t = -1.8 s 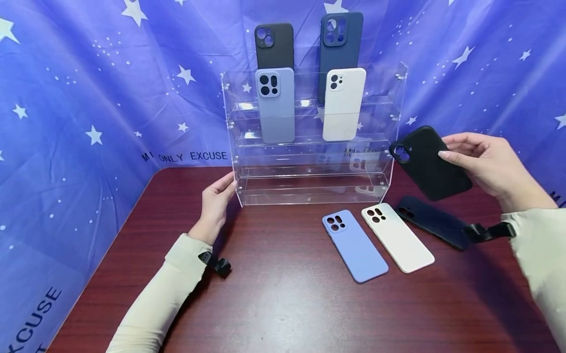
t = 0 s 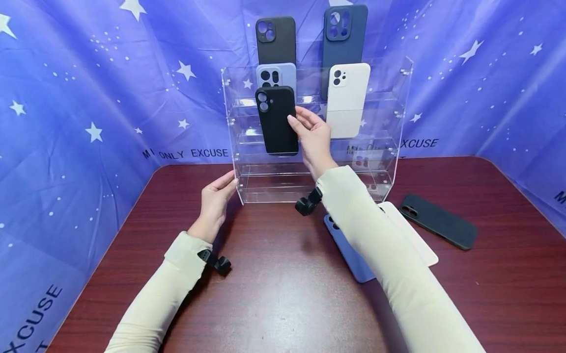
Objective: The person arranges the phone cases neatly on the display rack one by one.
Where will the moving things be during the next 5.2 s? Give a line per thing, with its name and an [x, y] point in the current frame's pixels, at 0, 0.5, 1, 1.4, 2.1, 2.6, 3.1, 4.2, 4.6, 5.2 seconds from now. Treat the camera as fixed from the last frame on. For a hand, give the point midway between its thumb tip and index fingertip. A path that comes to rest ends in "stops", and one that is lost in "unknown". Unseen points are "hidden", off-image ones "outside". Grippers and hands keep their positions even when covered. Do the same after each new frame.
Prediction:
black phone case: [278, 120] [272, 133] [282, 141] stops
black phone case: [440, 222] [440, 222] [440, 222] [440, 222] [440, 222] [440, 222] [437, 222] [441, 210] [421, 180] [383, 131]
right hand: [294, 111] [288, 122] [298, 133] [305, 131] [394, 172] [423, 201] [422, 209] [439, 183] [441, 156] [405, 104]

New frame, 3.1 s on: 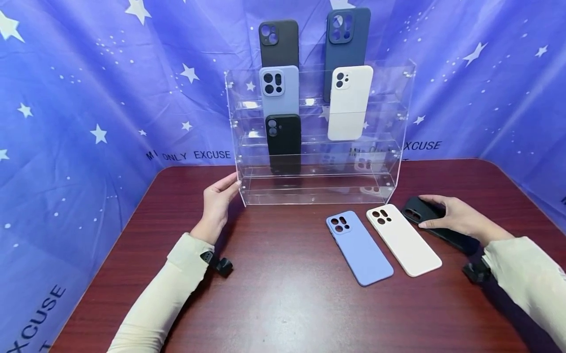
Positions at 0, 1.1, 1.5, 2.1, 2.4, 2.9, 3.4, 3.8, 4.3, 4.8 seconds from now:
black phone case: [440, 225] [444, 213] [423, 182] [386, 133] [375, 113] [354, 119] [347, 136] stops
right hand: [425, 212] [442, 185] [444, 158] [408, 106] [394, 86] [373, 95] [366, 119] [370, 125] [369, 132] [385, 148]

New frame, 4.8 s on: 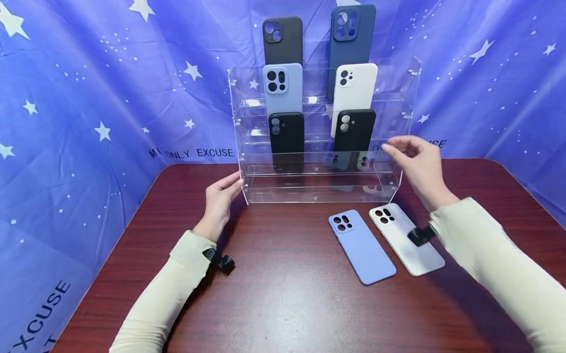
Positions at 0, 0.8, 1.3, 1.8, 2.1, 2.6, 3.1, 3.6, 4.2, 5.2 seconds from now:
cream phone case: [406, 239] [406, 239] [406, 240] [406, 239] [408, 242] [406, 240] [405, 216] [356, 182] [311, 157] [284, 169]
right hand: [389, 147] [400, 214] [396, 216] [395, 215] [399, 212] [405, 204] [411, 178] [371, 145] [328, 123] [296, 145]

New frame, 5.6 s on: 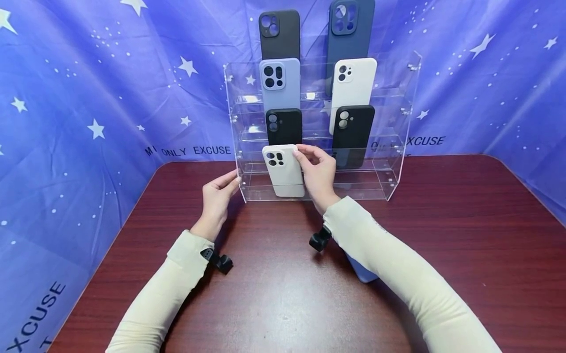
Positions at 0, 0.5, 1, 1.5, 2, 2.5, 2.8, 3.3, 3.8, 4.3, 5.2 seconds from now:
periwinkle blue phone case: [362, 269] [362, 269] [362, 269] [362, 269] [362, 269] [361, 246] [362, 247] [361, 246] [361, 243] [362, 241] [367, 171]
right hand: [298, 149] [301, 152] [305, 152] [343, 177] [352, 211] [349, 218] [348, 220] [349, 220] [354, 213] [366, 206] [391, 134]

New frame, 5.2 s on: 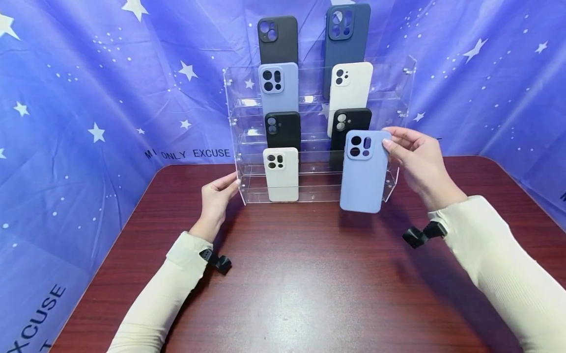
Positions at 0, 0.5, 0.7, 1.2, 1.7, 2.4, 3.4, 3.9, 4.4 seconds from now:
periwinkle blue phone case: [364, 172] [358, 145] [354, 152] [351, 168] [350, 173] stops
right hand: [387, 136] [381, 115] [376, 123] [370, 141] [370, 149] [374, 155] stops

